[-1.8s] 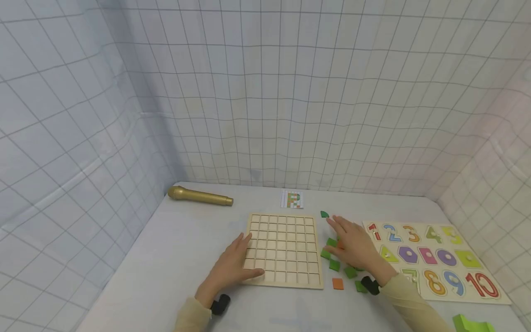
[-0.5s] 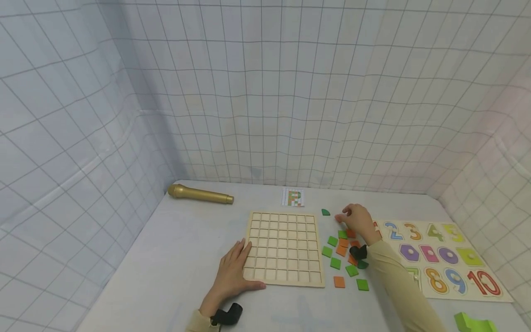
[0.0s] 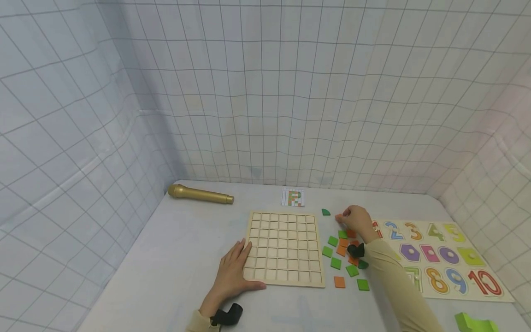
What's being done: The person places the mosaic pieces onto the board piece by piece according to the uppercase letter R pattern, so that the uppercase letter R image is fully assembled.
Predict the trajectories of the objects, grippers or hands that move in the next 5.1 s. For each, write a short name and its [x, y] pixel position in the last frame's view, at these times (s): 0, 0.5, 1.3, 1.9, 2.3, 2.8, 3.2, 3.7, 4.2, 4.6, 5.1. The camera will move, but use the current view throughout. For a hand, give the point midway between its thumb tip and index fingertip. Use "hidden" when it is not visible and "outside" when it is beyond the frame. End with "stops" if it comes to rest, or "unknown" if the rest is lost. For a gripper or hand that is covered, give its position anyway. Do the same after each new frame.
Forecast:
orange square mosaic tile: [339, 218] [337, 216] [309, 214] [280, 220] [275, 223] stops
right hand: [332, 218] [330, 217] [299, 216] [270, 221] [265, 224] [265, 223] [266, 223] [266, 223] [276, 217] [295, 214] [313, 217]

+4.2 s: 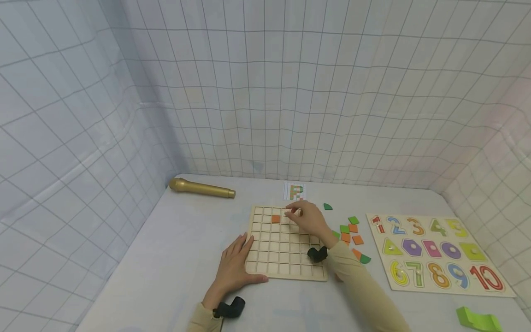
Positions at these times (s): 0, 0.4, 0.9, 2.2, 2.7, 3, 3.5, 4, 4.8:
green square mosaic tile: [336, 235] [336, 235] [336, 235] [334, 234] [334, 233] [334, 232] [318, 225] [290, 221] [275, 227]
right hand: [278, 212] [297, 209] [315, 212] [323, 235] [323, 234] [323, 234] [308, 227] [282, 222] [267, 224]

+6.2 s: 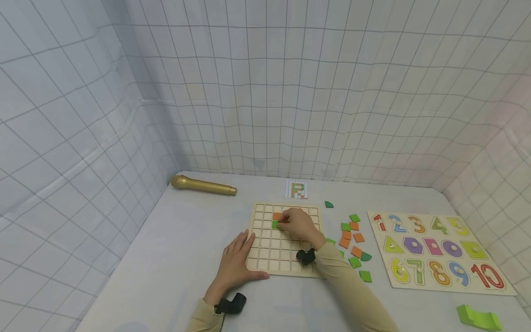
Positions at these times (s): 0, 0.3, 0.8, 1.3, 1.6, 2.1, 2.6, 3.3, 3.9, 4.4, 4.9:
right hand: [270, 225] [270, 224] [287, 215] [317, 208] [329, 213] [339, 221] [343, 225] [343, 224] [342, 226] [342, 227] [337, 220]

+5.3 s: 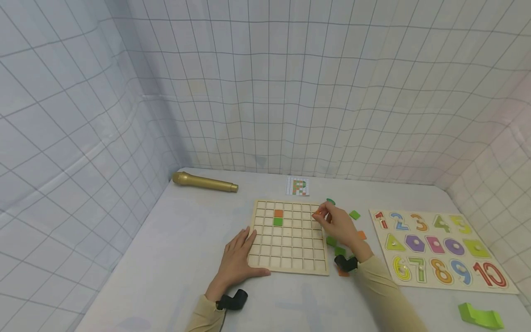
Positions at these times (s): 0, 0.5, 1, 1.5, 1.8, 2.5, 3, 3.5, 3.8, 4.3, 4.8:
orange square mosaic tile: [317, 215] [288, 222] [279, 229] stops
right hand: [307, 216] [279, 224] [270, 230] [269, 229] [269, 228] [270, 230] [270, 231] [275, 226] [283, 222] [300, 218] [313, 223]

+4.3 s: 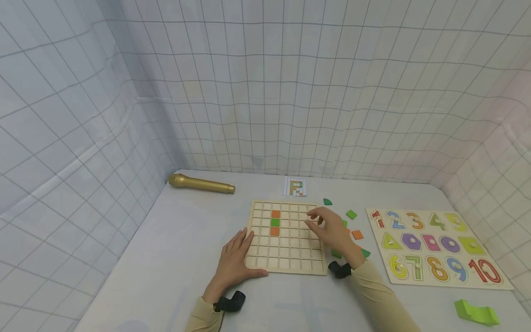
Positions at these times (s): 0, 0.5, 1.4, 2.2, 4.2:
green square mosaic tile: [329, 240] [329, 240] [328, 240] [329, 240] [273, 241]
right hand: [298, 219] [311, 223] [318, 237] [319, 240] [266, 239]

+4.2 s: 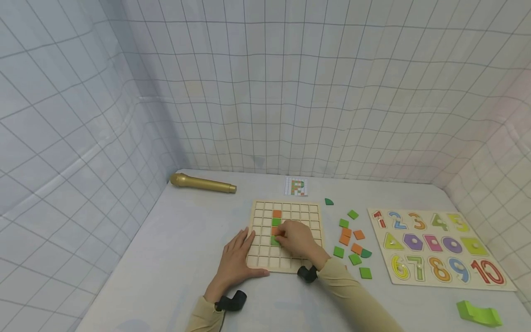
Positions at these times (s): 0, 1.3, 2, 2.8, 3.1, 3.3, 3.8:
right hand: [267, 239] [275, 235] [331, 215] [349, 228] [350, 230] stops

